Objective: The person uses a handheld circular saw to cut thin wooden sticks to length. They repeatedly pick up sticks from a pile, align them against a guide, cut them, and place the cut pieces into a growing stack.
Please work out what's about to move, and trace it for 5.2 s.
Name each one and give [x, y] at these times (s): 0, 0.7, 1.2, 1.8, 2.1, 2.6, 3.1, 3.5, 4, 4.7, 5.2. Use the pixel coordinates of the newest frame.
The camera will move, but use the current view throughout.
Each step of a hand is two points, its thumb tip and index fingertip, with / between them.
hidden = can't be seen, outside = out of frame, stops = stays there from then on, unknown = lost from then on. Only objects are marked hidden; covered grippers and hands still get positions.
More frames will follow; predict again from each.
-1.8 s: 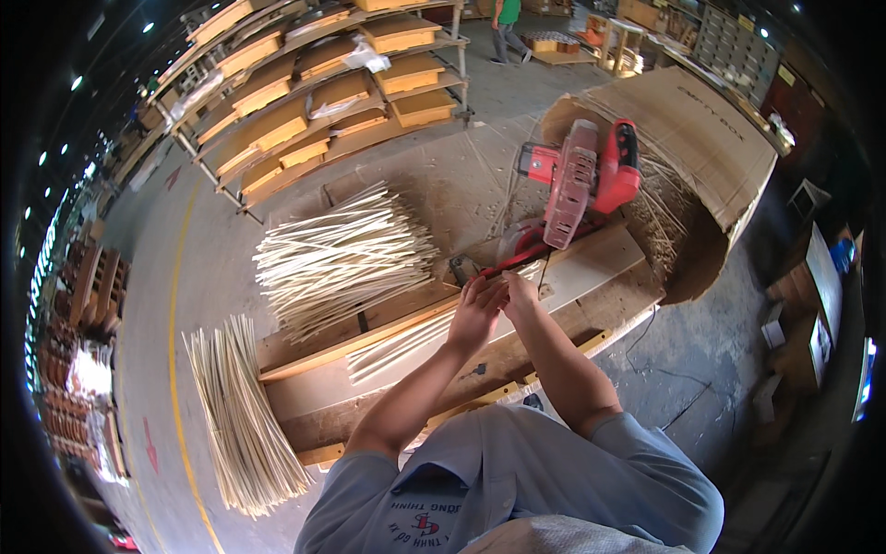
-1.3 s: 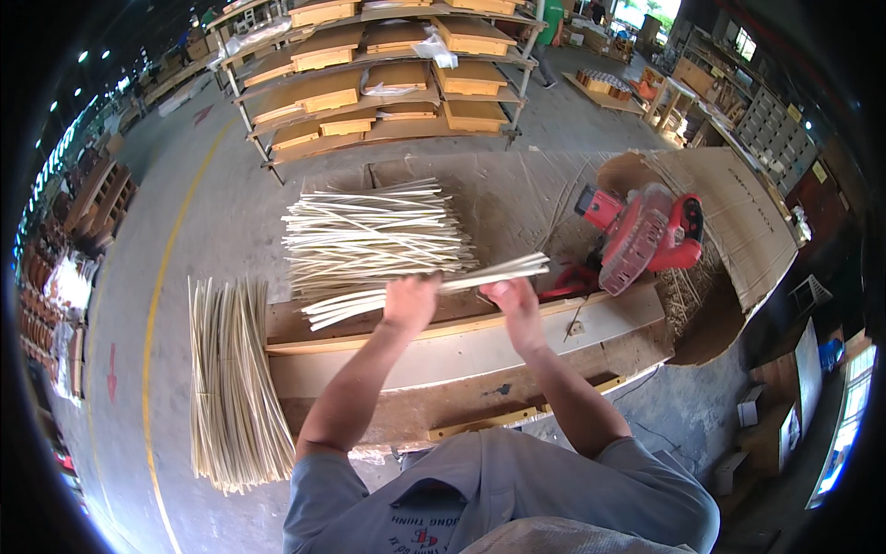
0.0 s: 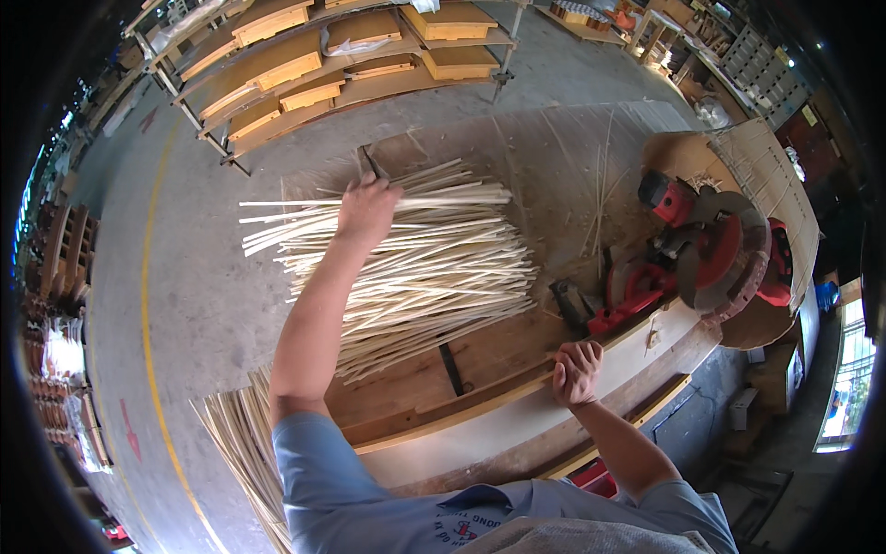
bundle of thin wooden sticks: hidden hidden hidden hidden hidden [345, 471] [358, 464] [355, 461] [356, 456] [353, 458] [355, 469]
left hand: [383, 205]/[394, 200] [408, 207]/[383, 201] [410, 211]/[386, 189] [355, 344]/[334, 308] [323, 483]/[307, 461] [350, 527]/[343, 515] [349, 528]/[343, 516] [353, 519]/[346, 507] [348, 523]/[342, 512] [357, 516]/[349, 508] [355, 514]/[345, 505]
right hand: [556, 360]/[557, 357] [553, 361]/[554, 357] [553, 359]/[553, 358] [546, 347]/[548, 346] [541, 351]/[542, 347] [360, 483]/[374, 476] [352, 473]/[363, 470] [346, 488]/[358, 478] [353, 473]/[361, 475] [349, 481]/[355, 476] [355, 483]/[358, 486]

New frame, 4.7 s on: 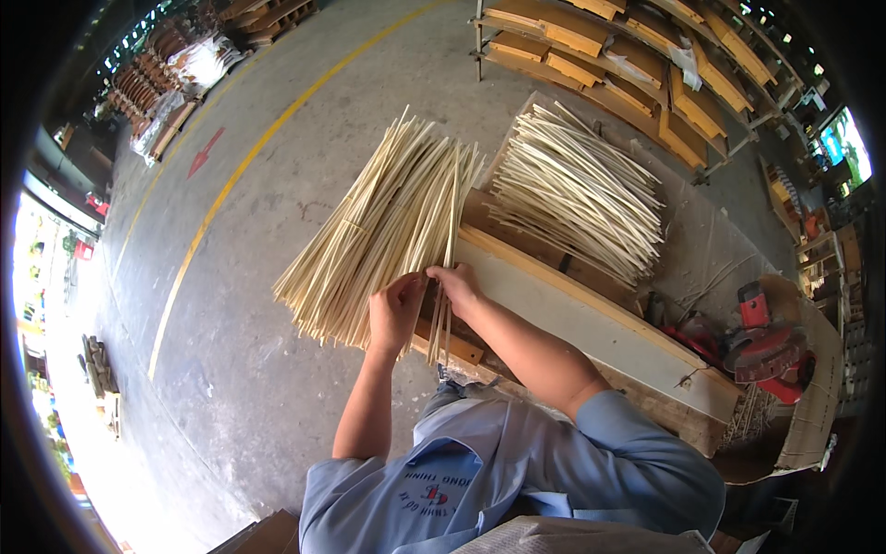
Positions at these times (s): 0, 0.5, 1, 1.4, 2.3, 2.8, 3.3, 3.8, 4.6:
bundle of thin wooden sticks: [448, 256] [453, 256] [513, 248] [567, 297] [663, 285] [673, 304] [653, 329] [646, 281] [614, 357]
single thin wooden stick: hidden hidden [449, 214] [486, 231] hidden hidden hidden hidden hidden
left hand: [417, 282]/[415, 274] [416, 281]/[413, 271] [425, 276]/[422, 267] [535, 268]/[528, 261] [393, 228]/[385, 221] [682, 371]/[696, 338] [673, 390]/[683, 377] [686, 339]/[684, 345] [598, 354]/[607, 335]
right hand: [426, 268]/[430, 272] [440, 265]/[437, 271] [498, 282]/[497, 292] [560, 325]/[554, 333] [631, 336]/[627, 334] [622, 355]/[629, 332] [613, 367]/[623, 337] [601, 346]/[601, 343] [641, 383]/[640, 380]

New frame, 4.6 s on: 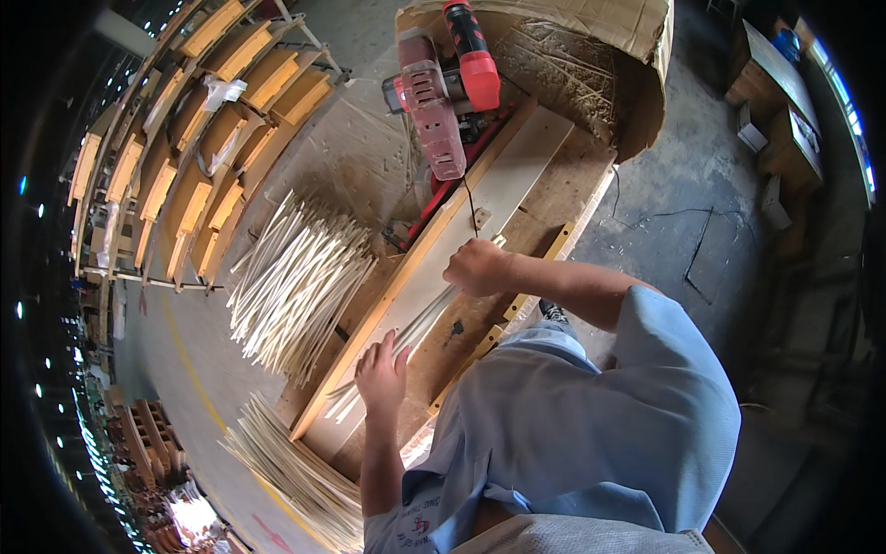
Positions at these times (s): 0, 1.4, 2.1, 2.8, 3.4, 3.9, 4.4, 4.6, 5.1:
bundle of thin wooden sticks: [419, 324] [432, 279] stops
left hand: [408, 348]/[392, 332] [415, 300]/[421, 325] [413, 299]/[416, 324] [410, 298]/[413, 323] [411, 298]/[414, 323] [412, 300]/[414, 324] [415, 302]/[415, 325] [416, 302]/[416, 325] [410, 298]/[410, 321]
right hand: [465, 282]/[465, 279] [456, 273]/[440, 251] [454, 269]/[445, 248] [456, 272]/[443, 253] [456, 270]/[443, 252] [455, 268]/[442, 249] [455, 268]/[443, 250] [455, 269]/[443, 251] [449, 275]/[442, 240]

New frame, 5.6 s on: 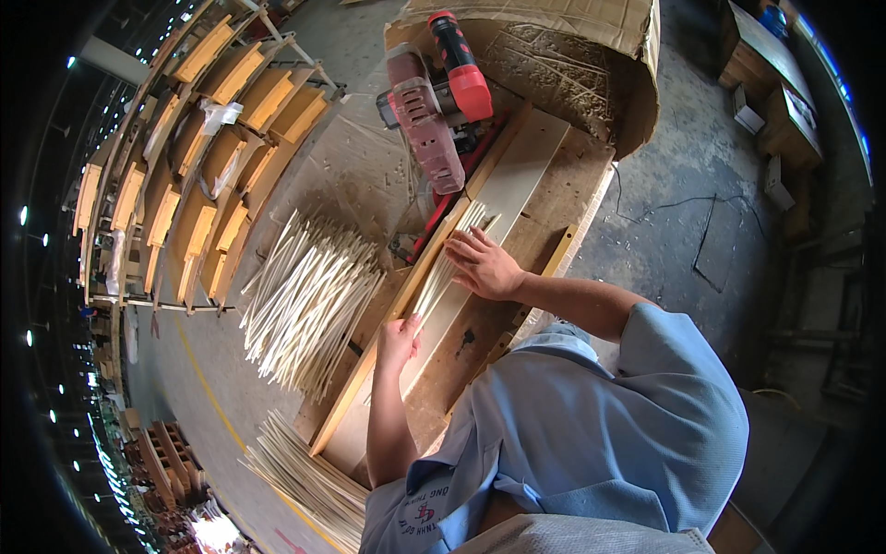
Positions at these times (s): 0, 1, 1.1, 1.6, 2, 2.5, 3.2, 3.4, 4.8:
left hand: [418, 311]/[421, 334] [407, 319]/[400, 324] [411, 314]/[404, 317] [451, 279]/[447, 257] stops
right hand: [454, 281]/[444, 251] [455, 285]/[445, 257] [455, 284]/[445, 256] [456, 279]/[443, 249] [462, 279]/[447, 250] [484, 213]/[490, 199] [483, 215]/[484, 206] stops

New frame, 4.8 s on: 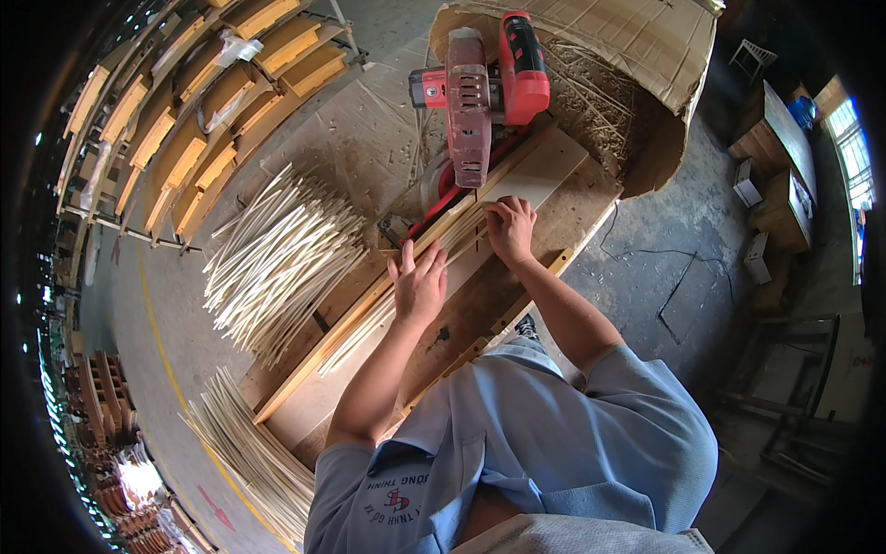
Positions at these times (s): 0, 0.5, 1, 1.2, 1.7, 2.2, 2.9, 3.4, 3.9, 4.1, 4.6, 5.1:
right hand: [487, 212]/[485, 206] [488, 213]/[485, 207] [488, 213]/[484, 207] [487, 213]/[484, 207] [487, 213]/[485, 208] [486, 216]/[485, 211] [500, 216]/[501, 204] [485, 222]/[487, 213] [481, 218]/[482, 211] [488, 223]/[489, 215] [489, 222]/[487, 220] [481, 236]/[481, 223]

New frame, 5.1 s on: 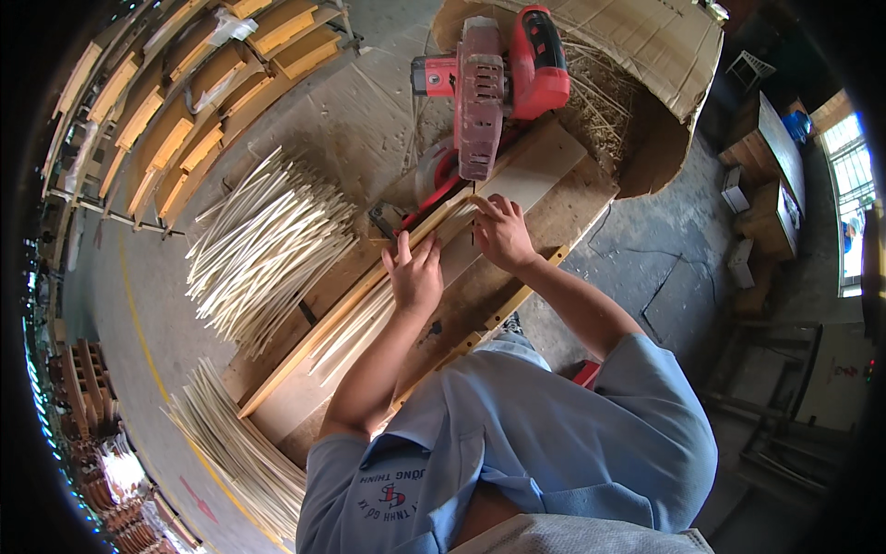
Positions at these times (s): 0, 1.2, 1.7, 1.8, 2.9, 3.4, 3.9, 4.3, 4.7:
red circular saw: [490, 87] [490, 87] [490, 87] [490, 87] [482, 99] [489, 126] [487, 132] stops
right hand: [478, 229]/[477, 216] [474, 228]/[474, 218] [476, 230]/[476, 214] [477, 228]/[477, 210] [510, 29]/[498, 25] [515, 119]/[509, 113] [517, 157]/[511, 141] [517, 168]/[510, 150] [516, 180]/[510, 160]

